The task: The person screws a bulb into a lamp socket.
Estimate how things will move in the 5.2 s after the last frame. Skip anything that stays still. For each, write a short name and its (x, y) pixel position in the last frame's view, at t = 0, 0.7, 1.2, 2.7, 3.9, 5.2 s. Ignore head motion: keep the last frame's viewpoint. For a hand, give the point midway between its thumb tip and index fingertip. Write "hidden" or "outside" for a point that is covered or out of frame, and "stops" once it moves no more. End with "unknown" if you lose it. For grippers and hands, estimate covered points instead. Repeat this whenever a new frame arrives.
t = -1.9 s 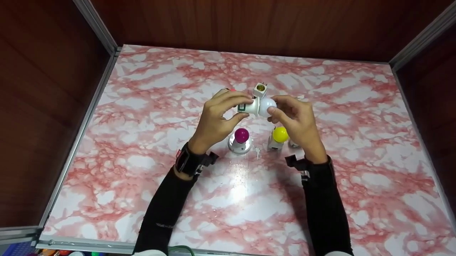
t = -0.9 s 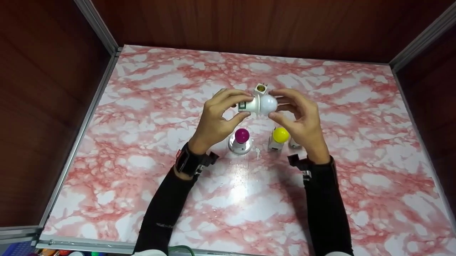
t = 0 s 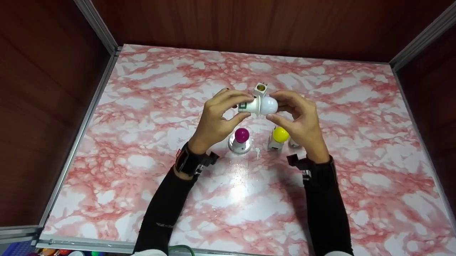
white bulb: (269, 106) (266, 107) (252, 119) (227, 131) (239, 136) (245, 137)
round white socket with green switch: (249, 107) (246, 109) (236, 123) (221, 138) (235, 144) (243, 146)
left hand: (256, 104) (254, 107) (246, 122) (230, 135) (241, 140) (232, 93)
right hand: (273, 104) (271, 105) (256, 117) (293, 99) (297, 96) (274, 88)

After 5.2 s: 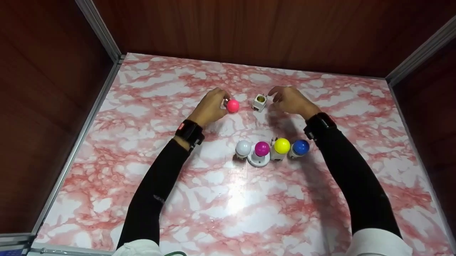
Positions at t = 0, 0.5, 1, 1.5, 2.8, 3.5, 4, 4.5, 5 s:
bright pink bulb: (233, 106) (233, 107) (233, 110) (233, 106) (229, 100) (236, 100) (240, 102) (244, 106) (247, 108)
square white plug socket with red switch: (259, 102) (260, 103) (263, 108) (273, 96) (302, 102) (301, 100) (283, 107) (276, 109) (272, 111)
left hand: (232, 103) (237, 103) (236, 106) (240, 104) (239, 96) (243, 97) (246, 100) (250, 104) (253, 107)
right hand: (273, 100) (263, 102) (265, 106) (275, 93) (307, 98) (306, 96) (291, 104) (284, 107) (280, 109)

